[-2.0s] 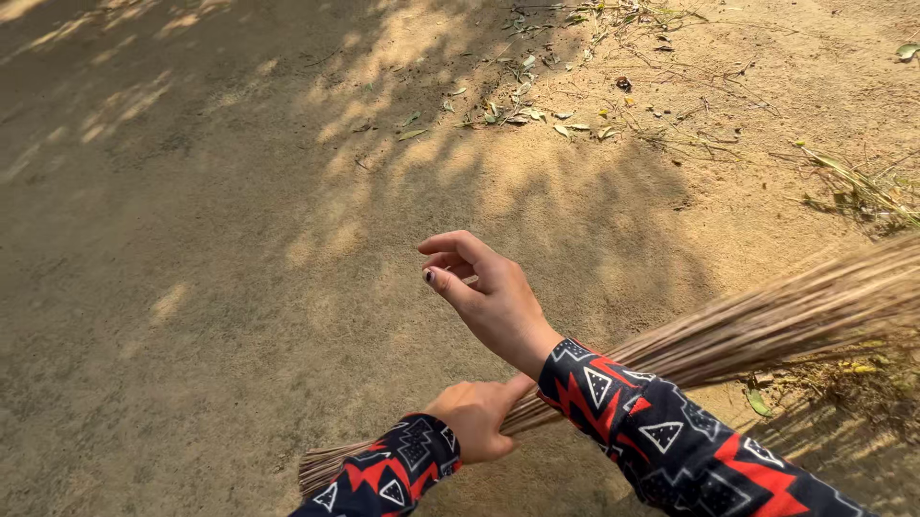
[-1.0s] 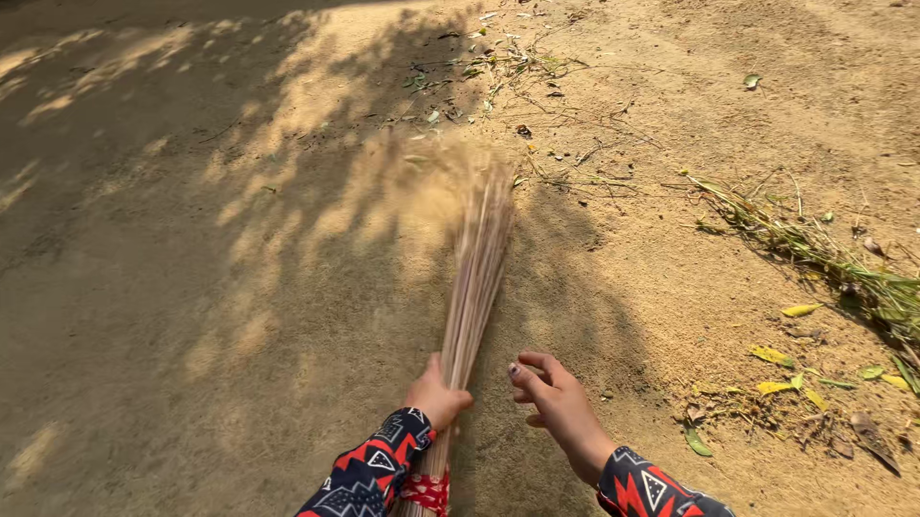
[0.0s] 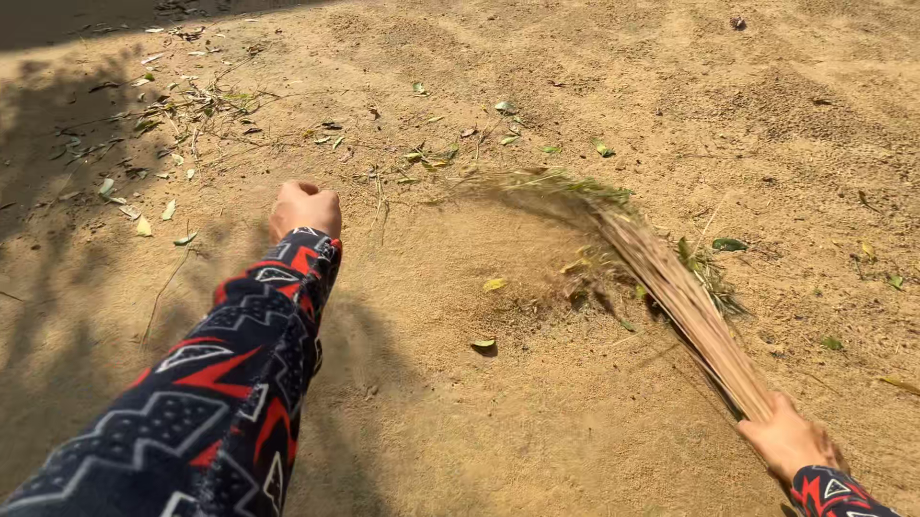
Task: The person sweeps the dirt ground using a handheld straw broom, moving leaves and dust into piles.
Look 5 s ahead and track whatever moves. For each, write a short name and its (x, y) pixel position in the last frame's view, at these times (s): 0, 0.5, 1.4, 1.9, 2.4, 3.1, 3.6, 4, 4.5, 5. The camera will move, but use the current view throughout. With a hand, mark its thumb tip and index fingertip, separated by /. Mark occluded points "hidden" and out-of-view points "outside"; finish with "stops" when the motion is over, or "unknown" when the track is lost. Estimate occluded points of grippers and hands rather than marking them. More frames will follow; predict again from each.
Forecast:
straw broom with red cloth tie: (697, 323) (672, 311) (666, 326) (907, 456) (418, 335) (562, 229) (203, 253) outside (222, 281) outside
left hand: (322, 200)/(311, 195) (339, 277)/(331, 266) (321, 267)/(303, 248) (335, 269)/(318, 252) (322, 226)/(305, 200) (331, 260)/(332, 256) (263, 272)/(239, 283) outside (185, 409)/(163, 382) (6, 377)/outside
right hand: (736, 425)/(761, 399) (711, 419)/(740, 374) (725, 440)/(754, 394) outside (515, 423)/(528, 377) (566, 264)/(588, 277) (234, 210)/(279, 212) (271, 262)/(287, 264) (59, 257)/(60, 258) (105, 167)/(102, 171)

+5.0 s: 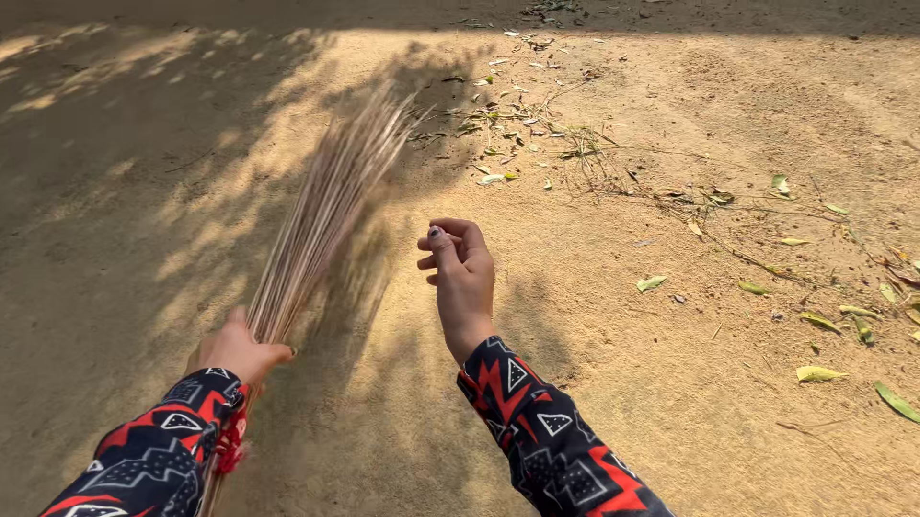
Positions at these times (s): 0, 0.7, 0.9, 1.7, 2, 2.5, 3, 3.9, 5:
straw broom with red cloth tie: (287, 287) (521, 273) (456, 239) (436, 234) (602, 203) (502, 259) (644, 253) outside outside
left hand: (292, 356)/(253, 323) (450, 352)/(449, 303) (418, 315)/(408, 270) (403, 295)/(403, 266) (545, 243)/(555, 278) (365, 177)/(372, 173) (324, 112)/(302, 101) (595, 189)/(592, 172) (585, 186)/(582, 168)
right hand: (441, 230)/(436, 227) (519, 293)/(516, 283) (518, 287)/(516, 279) (511, 317)/(516, 317) (533, 265)/(539, 286) (557, 337)/(574, 303) (611, 277)/(651, 285) outside outside

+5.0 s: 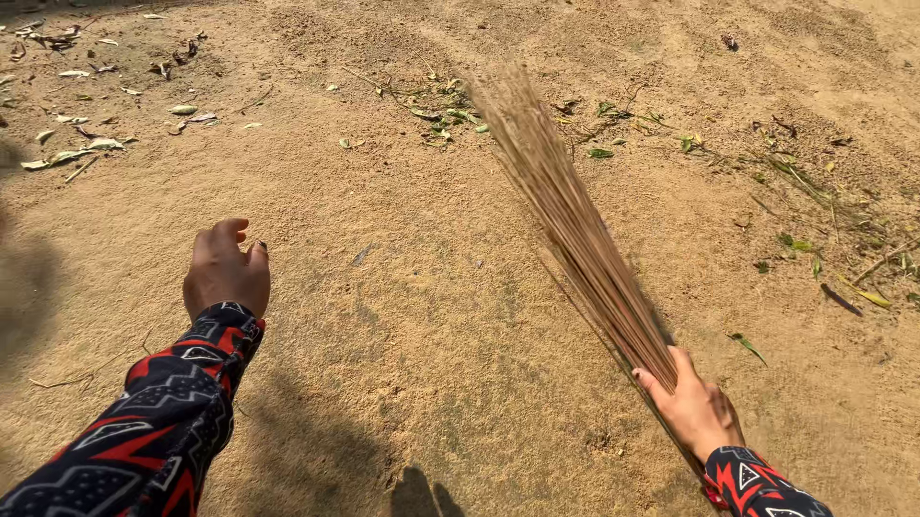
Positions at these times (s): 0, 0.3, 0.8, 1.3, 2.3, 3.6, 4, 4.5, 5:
straw broom with red cloth tie: (618, 299) (395, 410) (544, 224) (113, 429) outside outside outside (34, 136) outside
left hand: (262, 247)/(243, 226) (254, 231)/(235, 208) (211, 267)/(192, 250) (217, 248)/(185, 224) outside outside (69, 269)/(28, 270) (86, 219)/(40, 204) outside
right hand: (646, 379)/(674, 352) (524, 430)/(506, 372) (557, 285)/(594, 279) (306, 392)/(299, 363) (61, 344)/(79, 307) (87, 234)/(95, 226) (56, 169)/(71, 158) outside outside

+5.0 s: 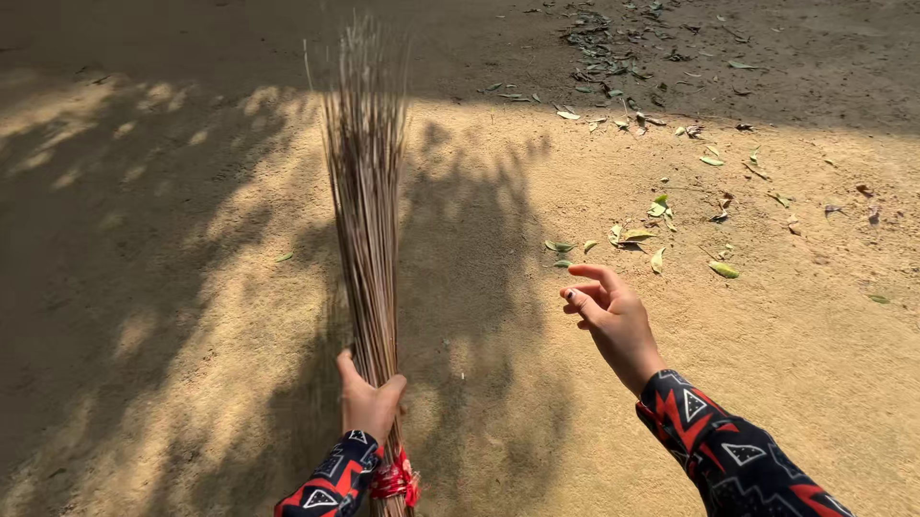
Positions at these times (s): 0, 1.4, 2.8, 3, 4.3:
straw broom with red cloth tie: (372, 302) (511, 267) (671, 388) outside (817, 368)
left hand: (397, 382)/(354, 354) (496, 359)/(465, 309) (655, 215)/(639, 212) (622, 238)/(605, 232) (722, 219)/(716, 206)
right hand: (574, 292)/(574, 271) (606, 252)/(607, 227) (780, 466)/(777, 434) (914, 458)/outside (826, 445)/(851, 453)

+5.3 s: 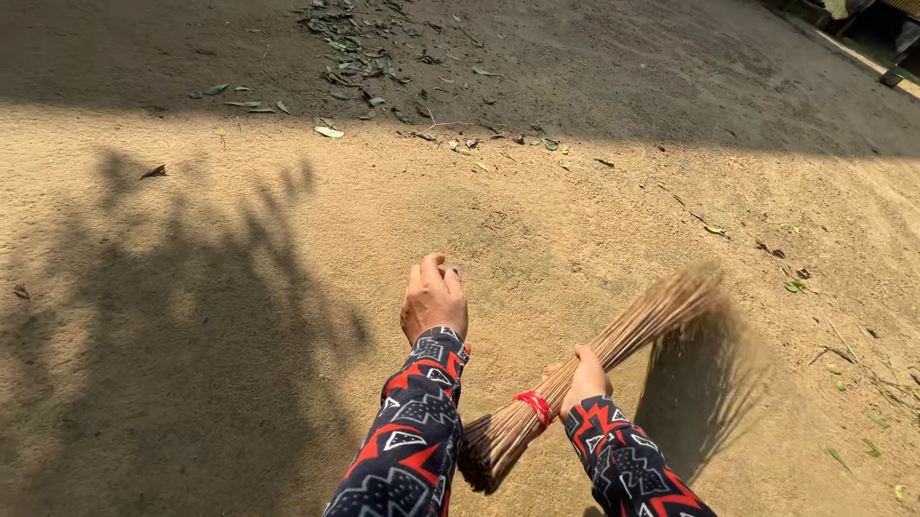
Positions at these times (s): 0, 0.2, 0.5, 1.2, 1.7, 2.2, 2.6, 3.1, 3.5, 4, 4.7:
straw broom with red cloth tie: (611, 349) (610, 250) (583, 329) (324, 351) (454, 203) (621, 294) (734, 311) (512, 168) (404, 149) (138, 231) (311, 123)
left hand: (450, 270)/(440, 259) (452, 281)/(443, 268) (360, 280)/(352, 268) (101, 226)/(74, 209) (172, 61)/(153, 55) (426, 176)/(415, 172) (458, 144)/(449, 141) (530, 180)/(512, 196) (442, 190)/(401, 193) (213, 262)/(137, 269) (318, 175)/(283, 146)
right hand: (560, 343)/(561, 355) (567, 293)/(566, 306) (540, 327)/(543, 345) (407, 365)/(400, 339) (442, 242)/(455, 244) (615, 332)/(619, 342) (702, 327)/(709, 343) (538, 172)/(525, 194) (517, 133)/(521, 143) (390, 153)/(386, 153) (359, 45)/(349, 40)

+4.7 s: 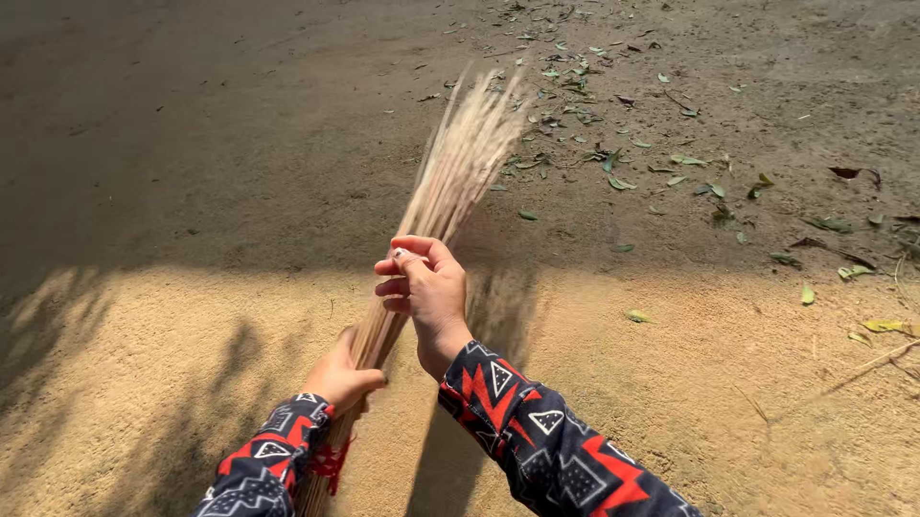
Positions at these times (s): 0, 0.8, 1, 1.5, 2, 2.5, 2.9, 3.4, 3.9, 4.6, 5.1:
straw broom with red cloth tie: (391, 304) (585, 249) (422, 264) (475, 269) (707, 226) (542, 319) (873, 269) (668, 234) (720, 431) (838, 492) (806, 377)
left hand: (380, 378)/(361, 331) (518, 338)/(517, 308) (437, 302)/(413, 274) (483, 301)/(465, 278) (629, 226)/(652, 252) (509, 204)/(504, 186) (405, 206)/(398, 193) (466, 140)/(452, 133) (565, 194)/(557, 186) (692, 167)/(695, 156) (656, 148)/(654, 134)
right hand: (400, 254)/(392, 245) (533, 253)/(527, 244) (578, 249)/(572, 241) (625, 319)/(619, 322) (669, 265)/(700, 271) (649, 407)/(666, 369) (835, 320)/(863, 324) (680, 304)/(699, 290) outside outside outside

